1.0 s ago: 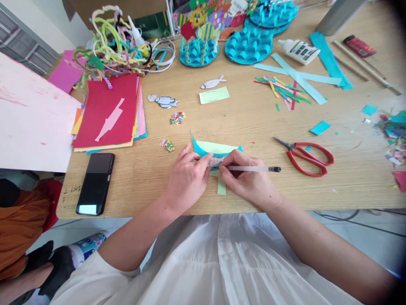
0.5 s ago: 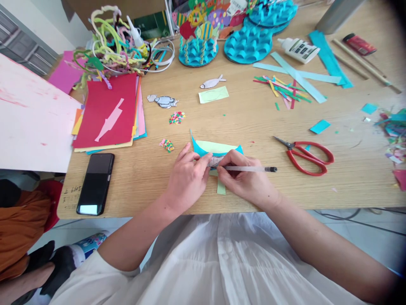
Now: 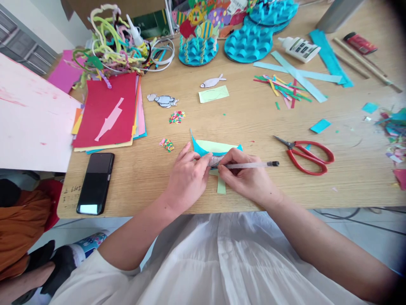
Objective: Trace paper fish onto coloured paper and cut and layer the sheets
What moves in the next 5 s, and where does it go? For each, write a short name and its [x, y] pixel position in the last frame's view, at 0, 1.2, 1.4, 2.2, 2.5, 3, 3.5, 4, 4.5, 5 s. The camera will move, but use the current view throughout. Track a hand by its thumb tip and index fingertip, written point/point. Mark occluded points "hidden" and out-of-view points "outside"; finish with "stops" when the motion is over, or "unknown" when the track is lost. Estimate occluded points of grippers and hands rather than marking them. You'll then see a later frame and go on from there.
clear pen with black ends: [245, 165] [246, 167] [250, 166] [259, 170] [260, 169] [260, 168] [262, 166] [261, 172] [257, 179] [260, 180]
left hand: [208, 165]/[213, 158] [208, 165]/[216, 159] [209, 164]/[217, 159] [210, 167]/[217, 162] [213, 168]/[215, 166] [215, 171]/[219, 167] [213, 171]/[218, 169] [216, 169]/[219, 168] [213, 169]/[219, 166] [213, 169]/[222, 162]
right hand: [221, 168]/[224, 171] [221, 167]/[225, 172] [224, 167]/[227, 170] [227, 168]/[229, 170] [228, 168]/[231, 170] [229, 166]/[230, 168] [229, 163]/[234, 166] [230, 163]/[233, 168] [231, 165]/[233, 170] [234, 167]/[235, 170]

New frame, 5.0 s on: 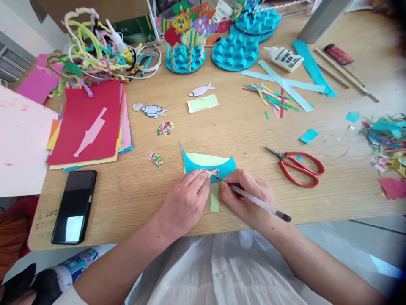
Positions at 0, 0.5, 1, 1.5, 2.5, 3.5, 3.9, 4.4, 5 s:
clear pen with black ends: [254, 199] [256, 199] [262, 193] [265, 183] [273, 182] [269, 186] [303, 167] [195, 145] [234, 176]
white paper fish template: [208, 172] [208, 171] [208, 172] [208, 171] [207, 172] [207, 175] [206, 174] [198, 177] [200, 176]
left hand: [205, 187]/[214, 178] [209, 184]/[218, 174] [211, 185]/[218, 175] [212, 185]/[218, 174] [211, 186]/[217, 175] [189, 180]/[215, 164] [204, 191]/[215, 173] [233, 210]/[212, 178] [226, 208]/[212, 178]
right hand: [226, 183]/[227, 188] [227, 183]/[229, 189] [228, 180]/[232, 186] [231, 178]/[236, 183] [234, 174]/[239, 180] [231, 185]/[234, 183] [254, 163]/[258, 168] [179, 164]/[184, 163] [219, 169]/[205, 163]

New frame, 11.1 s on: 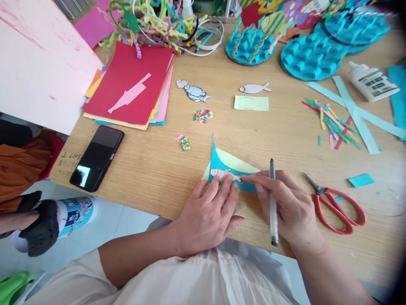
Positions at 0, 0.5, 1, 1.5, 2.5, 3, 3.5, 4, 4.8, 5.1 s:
clear pen with black ends: [273, 202] [273, 202] [273, 202] [272, 202] [244, 145] [239, 149] [237, 150] [233, 154] [307, 210] [261, 199]
white paper fish template: [225, 175] [225, 175] [225, 175] [225, 174] [218, 174] [217, 173] [216, 174] [216, 175] [225, 175] [227, 176]
right hand: [257, 188]/[247, 178] [257, 189]/[247, 178] [256, 189]/[247, 178] [256, 188]/[247, 178] [215, 147]/[220, 162] [211, 154]/[216, 164] [210, 157]/[215, 166] [209, 159]/[215, 171] [271, 186]/[260, 174] [249, 187]/[240, 175]

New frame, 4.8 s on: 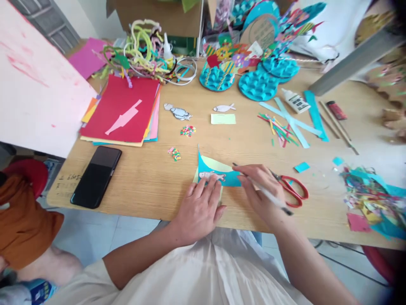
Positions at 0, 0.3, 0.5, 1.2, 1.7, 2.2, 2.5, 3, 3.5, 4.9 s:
clear pen with black ends: [263, 190] [238, 189] [234, 189] [253, 187] [262, 184] [265, 183] [264, 184] [265, 185] [301, 142] [294, 82]
white paper fish template: [211, 176] [215, 179] [215, 180] [236, 177] [248, 172] [249, 171] [246, 171] [240, 170] [268, 130] [258, 85]
left hand: [224, 206]/[220, 183] [222, 203]/[219, 184] [220, 203]/[220, 188] [197, 190]/[193, 174] [194, 186]/[191, 174] [212, 163]/[210, 151] [229, 163]/[231, 147] [226, 165]/[228, 152] [213, 145]/[211, 140] [196, 134]/[196, 131]
right hand: [241, 178]/[233, 170] [228, 182]/[222, 174] [225, 183]/[220, 176] [241, 179]/[238, 173] [251, 175]/[251, 168] [256, 173]/[254, 166] [255, 174]/[253, 168] [251, 171]/[251, 167] [279, 131]/[280, 126] [267, 82]/[266, 78]

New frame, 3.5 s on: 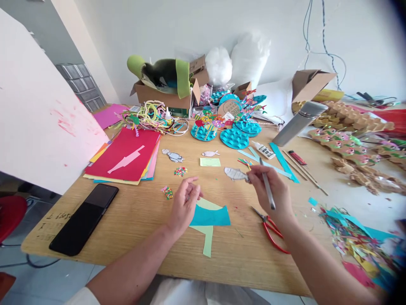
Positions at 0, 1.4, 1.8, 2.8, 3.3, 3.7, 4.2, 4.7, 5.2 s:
clear pen with black ends: [266, 184] [252, 142] [243, 147] [233, 156] [240, 159] [236, 162] [235, 164] [229, 207] [230, 209]
white paper fish template: [235, 175] [226, 144] [222, 150] [218, 164] [222, 170] [224, 174] stops
left hand: [200, 185]/[199, 180] [186, 175]/[187, 172] [186, 174]/[187, 173] [194, 182]/[194, 178] [194, 189]/[194, 182] [195, 203]/[194, 187] [192, 213]/[196, 200] stops
right hand: [249, 174]/[250, 171] [235, 141]/[235, 138] [230, 147]/[229, 145] [228, 161]/[223, 158] [232, 165]/[227, 162] [233, 171]/[227, 167] [234, 171]/[229, 167] [221, 217]/[218, 207] [225, 216]/[221, 206]

